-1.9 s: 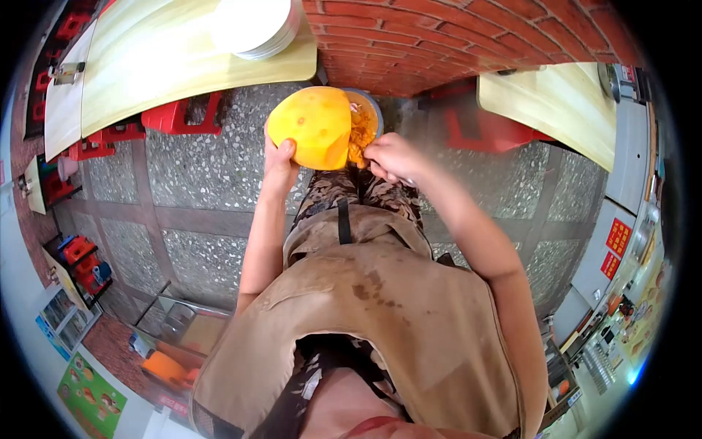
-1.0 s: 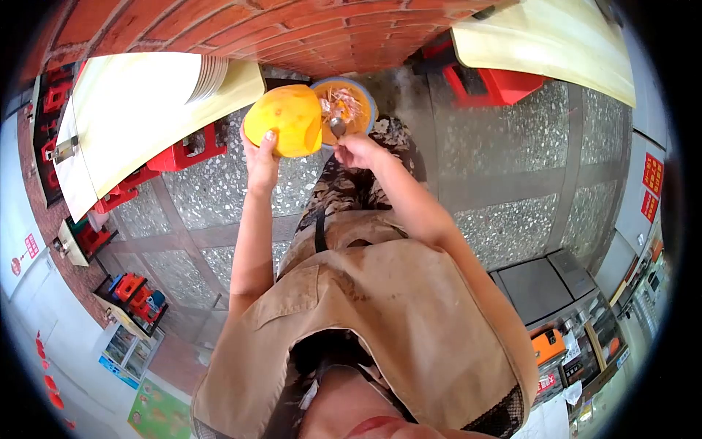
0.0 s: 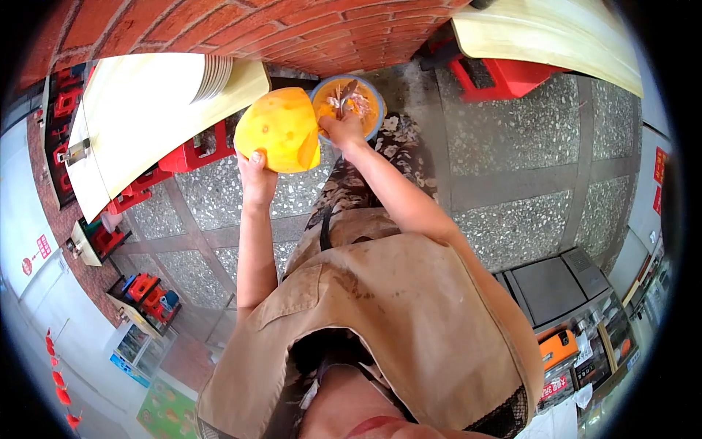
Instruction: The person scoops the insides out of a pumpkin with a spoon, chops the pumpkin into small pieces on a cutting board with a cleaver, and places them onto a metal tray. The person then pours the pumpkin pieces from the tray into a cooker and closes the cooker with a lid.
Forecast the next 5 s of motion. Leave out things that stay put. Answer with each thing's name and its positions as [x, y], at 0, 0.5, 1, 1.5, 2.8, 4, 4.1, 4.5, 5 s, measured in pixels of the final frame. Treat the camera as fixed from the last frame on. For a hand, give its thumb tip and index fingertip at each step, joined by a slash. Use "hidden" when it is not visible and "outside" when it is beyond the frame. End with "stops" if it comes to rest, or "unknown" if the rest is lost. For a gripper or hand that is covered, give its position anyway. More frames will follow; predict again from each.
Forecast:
peeled yellow pumpkin half: [279, 130] [260, 175] [247, 175] [234, 201] [218, 226] [214, 233] [205, 243] [207, 233] [184, 241]
metal spoon: [344, 99] [343, 106] [255, 171] [228, 208] [183, 264] [184, 280] [177, 279] [176, 290] [166, 258]
left hand: [257, 152]/[257, 119] [228, 177]/[253, 146] [222, 182]/[246, 149] [195, 227]/[230, 178] [192, 236]/[213, 206] [198, 240]/[200, 213] [191, 246]/[191, 228] [182, 249]/[182, 220] [154, 254]/[151, 220]
right hand: [319, 121]/[321, 121] [324, 124]/[336, 134] [297, 176]/[293, 164] [269, 222]/[255, 219] [210, 271]/[197, 261] [215, 290]/[200, 281] [209, 289]/[194, 280] [211, 301]/[185, 292] [187, 261]/[184, 260]

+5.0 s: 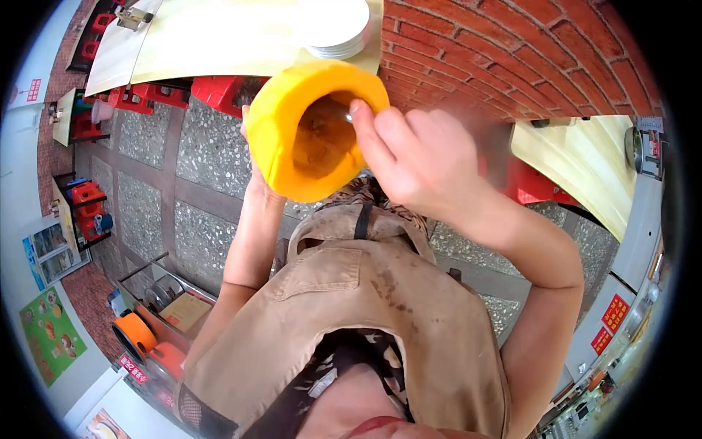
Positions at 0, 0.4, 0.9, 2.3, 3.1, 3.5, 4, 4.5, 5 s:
peeled yellow pumpkin half: [315, 130] [322, 96] [333, 91] [359, 89] [343, 91] [350, 89] [359, 87] [366, 94] [368, 96]
metal spoon: [348, 117] [366, 101] [384, 96] [438, 118] [405, 113] [429, 112] [423, 107] [428, 107] [445, 119]
left hand: [265, 117]/[295, 87] [245, 80]/[307, 64] [269, 60]/[317, 58] [321, 48]/[352, 60] [291, 54]/[329, 54] unknown
right hand: [380, 134]/[382, 131] [399, 126]/[398, 113] [415, 125]/[412, 104] [467, 140]/[462, 124] [430, 140]/[430, 135] [458, 130]/[457, 120] [448, 129]/[449, 120] [447, 125]/[447, 115] [472, 146]/[469, 128]

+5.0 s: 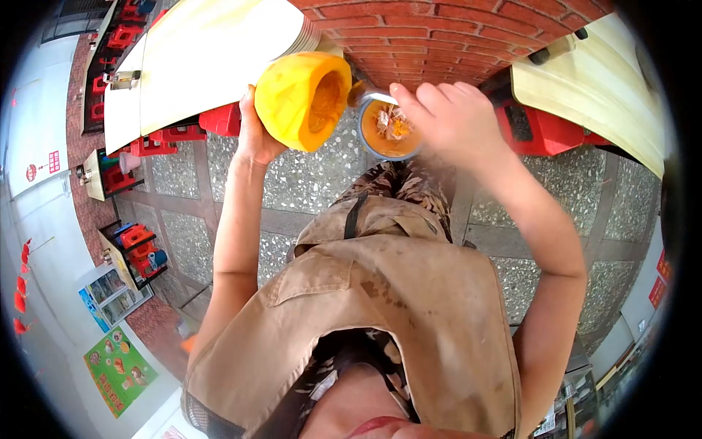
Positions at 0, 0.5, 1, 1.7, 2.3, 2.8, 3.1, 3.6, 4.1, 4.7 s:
peeled yellow pumpkin half: [303, 100] [295, 113] [289, 144] [290, 122] [285, 111] [300, 105] [312, 103] [327, 107] [348, 120] [359, 141]
metal spoon: [373, 97] [403, 112] [417, 122] [426, 121] [301, 80] [317, 66] [322, 78] [328, 90] [377, 93] [402, 140]
left hand: [243, 80]/[295, 71] [256, 104]/[300, 85] [262, 140]/[294, 121] [243, 130]/[284, 106] [251, 113]/[279, 98] [283, 128]/[274, 119] [287, 135]/[282, 124] [309, 131]/[303, 126] [276, 122]/[273, 114] [322, 141]/[312, 103]
right hand: [420, 114]/[406, 95] [441, 135]/[429, 117] [433, 142]/[433, 136] [427, 134]/[427, 125] [293, 139]/[299, 106] [303, 124]/[314, 95] [312, 128]/[324, 102] [321, 129]/[332, 112] [367, 145]/[370, 112] [390, 183]/[385, 138]

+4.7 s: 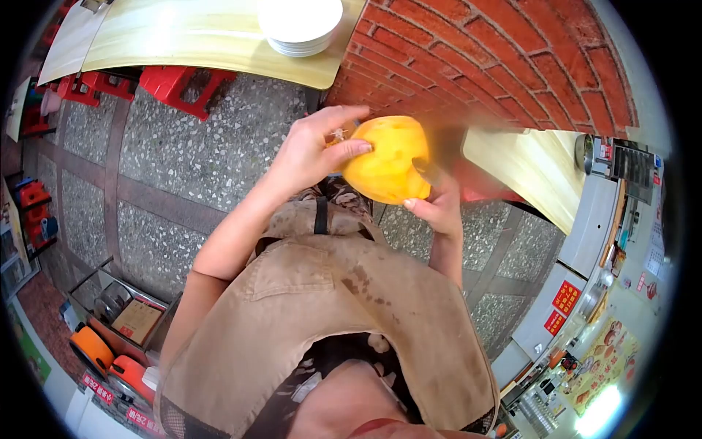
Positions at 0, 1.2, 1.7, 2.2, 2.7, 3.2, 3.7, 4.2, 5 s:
peeled yellow pumpkin half: [386, 159] [381, 147] [378, 149] [389, 155] [395, 161] [478, 176] [524, 263] [557, 276] [559, 323]
metal spoon: [426, 171] [411, 162] [422, 155] [449, 168] [371, 226] [488, 201] [524, 274] [537, 306] [522, 353]
left hand: [364, 148]/[362, 110] [355, 156]/[356, 144] [342, 140]/[343, 132] [323, 130]/[321, 124] [357, 138]/[388, 145] [465, 221]/[455, 118] [531, 251]/[526, 248] [571, 266]/[564, 270] [559, 325]/[558, 322]
right hand: [407, 201]/[408, 164] [380, 172]/[382, 152] [376, 170]/[379, 148] [402, 175]/[406, 143] [401, 201]/[391, 190] [493, 218]/[488, 218] [534, 288]/[531, 284] [545, 313]/[544, 311] [526, 361]/[526, 358]

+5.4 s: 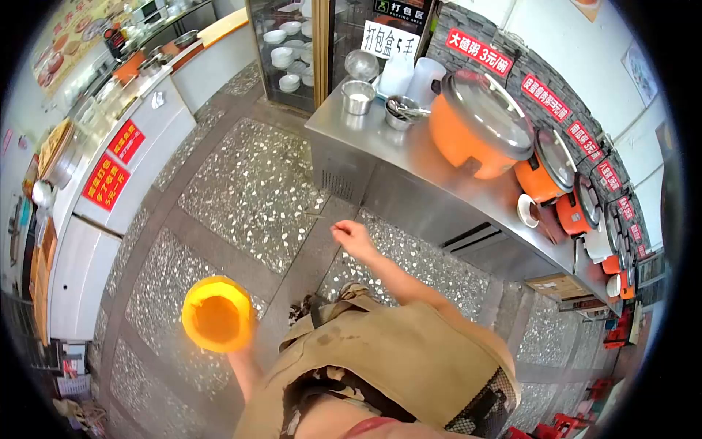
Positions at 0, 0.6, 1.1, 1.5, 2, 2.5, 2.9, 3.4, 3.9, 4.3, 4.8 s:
peeled yellow pumpkin half: [218, 314] [248, 149] [229, 141] [231, 118] [273, 103] [415, 152] [535, 221] [591, 220] [583, 218] [562, 250] [524, 299]
metal spoon: [319, 217] [363, 132] [358, 130] [354, 120] [356, 120] [356, 120] [356, 120] [356, 120] hidden hidden hidden
round metal cooker lid with black handle: [588, 202] [588, 202] [588, 202] [588, 202] [588, 202] [588, 202] [588, 202] [588, 202] [586, 199] [628, 184] [592, 177]
left hand: [229, 317]/[231, 298] [245, 149]/[260, 139] [215, 143]/[231, 129] [222, 113]/[239, 109] [267, 97]/[288, 97] [417, 152]/[429, 168] [525, 219]/[527, 229] [594, 201]/[590, 216] [585, 211]/[577, 208] [571, 250]/[554, 241] [521, 325]/[507, 299]
right hand: [332, 231]/[333, 229] [368, 128]/[370, 128] [362, 123]/[364, 121] [355, 115]/[360, 111] [400, 176]/[402, 179] [465, 211]/[462, 212] [548, 231]/[557, 224] [596, 228]/[591, 224] [594, 197]/[600, 193] [632, 193]/[632, 197] [558, 177]/[550, 177]

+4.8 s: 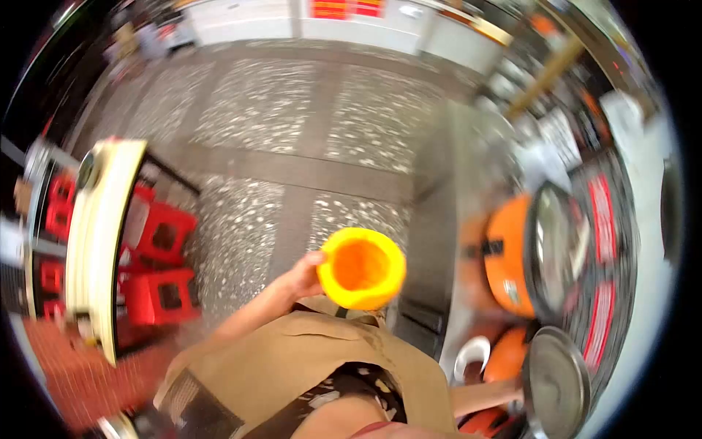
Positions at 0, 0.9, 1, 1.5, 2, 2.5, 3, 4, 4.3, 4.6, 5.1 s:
peeled yellow pumpkin half: [361, 269] [178, 94] [167, 74] [133, 64] [92, 86] [68, 107] [52, 145] [24, 256] [19, 286] hidden hidden
round metal cooker lid with black handle: [556, 384] [243, 24] [232, 20] [181, 25] [125, 46] [91, 72] [51, 133] [27, 257] [24, 273] [28, 291] [31, 303]
left hand: [322, 255]/[357, 250] [163, 99]/[173, 100] [152, 79]/[162, 79] [124, 69]/[131, 71] [87, 89]/[91, 91] [65, 108]/[67, 113] [50, 145]/[52, 149] [22, 255]/[25, 260] [17, 288]/[20, 290] unknown
right hand: [538, 316]/[531, 312] [237, 18]/[234, 25] [230, 13]/[228, 20] [172, 20]/[171, 26] [120, 43]/[119, 48] [87, 75]/[87, 79] [48, 129]/[48, 134] [23, 251]/[24, 256] [20, 270]/[21, 274] [25, 289]/[26, 293] [30, 305]/[31, 308]

